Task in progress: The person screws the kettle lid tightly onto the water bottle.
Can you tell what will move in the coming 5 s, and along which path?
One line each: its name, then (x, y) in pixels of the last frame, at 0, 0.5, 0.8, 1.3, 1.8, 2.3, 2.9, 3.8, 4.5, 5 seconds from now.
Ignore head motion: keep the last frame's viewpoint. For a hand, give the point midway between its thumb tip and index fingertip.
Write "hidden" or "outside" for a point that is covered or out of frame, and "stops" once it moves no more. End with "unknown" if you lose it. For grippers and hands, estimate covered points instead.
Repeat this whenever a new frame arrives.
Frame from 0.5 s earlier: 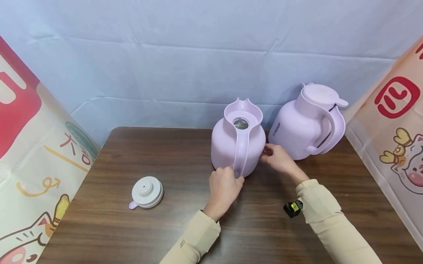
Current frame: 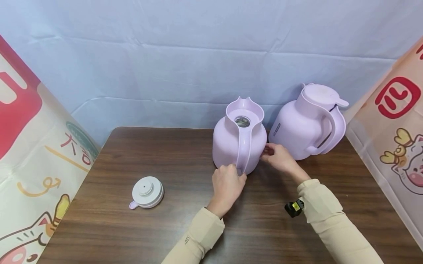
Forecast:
left hand: (245, 176) (245, 175) (244, 175) (241, 176) (225, 178) (209, 190) (205, 194) (204, 193) (183, 181) (170, 185)
right hand: (266, 151) (265, 153) (266, 154) (264, 163) (256, 169) (248, 170) stops

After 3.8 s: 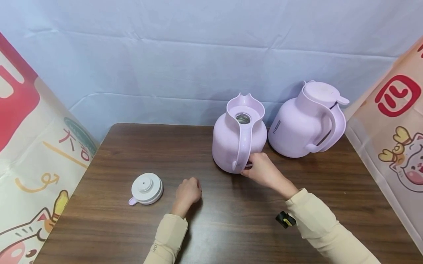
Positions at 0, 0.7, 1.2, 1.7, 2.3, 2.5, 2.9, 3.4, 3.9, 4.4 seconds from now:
lilac and white kettle lid: (147, 188) (147, 188) (147, 188) (148, 188) (149, 188) (149, 188) (152, 184) (158, 174) (167, 162) (174, 152)
left hand: (203, 189) (183, 178) (170, 182) (162, 183) (161, 183) (160, 182) (161, 177) (166, 168) (174, 159) (182, 149)

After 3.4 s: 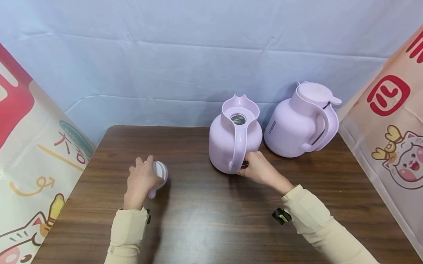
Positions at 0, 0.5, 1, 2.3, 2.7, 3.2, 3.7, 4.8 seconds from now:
lilac and white kettle lid: (155, 175) (163, 163) (170, 153) (176, 139) (176, 137) (178, 134) (180, 126) (199, 106)
left hand: (162, 169) (170, 160) (178, 150) (188, 137) (186, 137) (187, 133) (188, 127) (209, 107)

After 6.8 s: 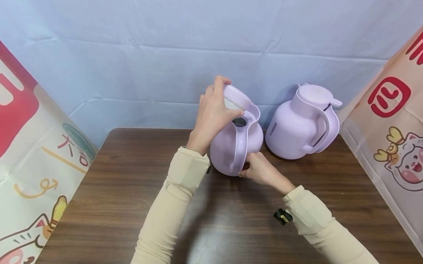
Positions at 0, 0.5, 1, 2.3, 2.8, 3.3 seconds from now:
lilac and white kettle lid: (235, 100) (242, 103) (244, 106) (245, 109) stops
left hand: (241, 98) (246, 101) (247, 104) (245, 110) (243, 109) (248, 110)

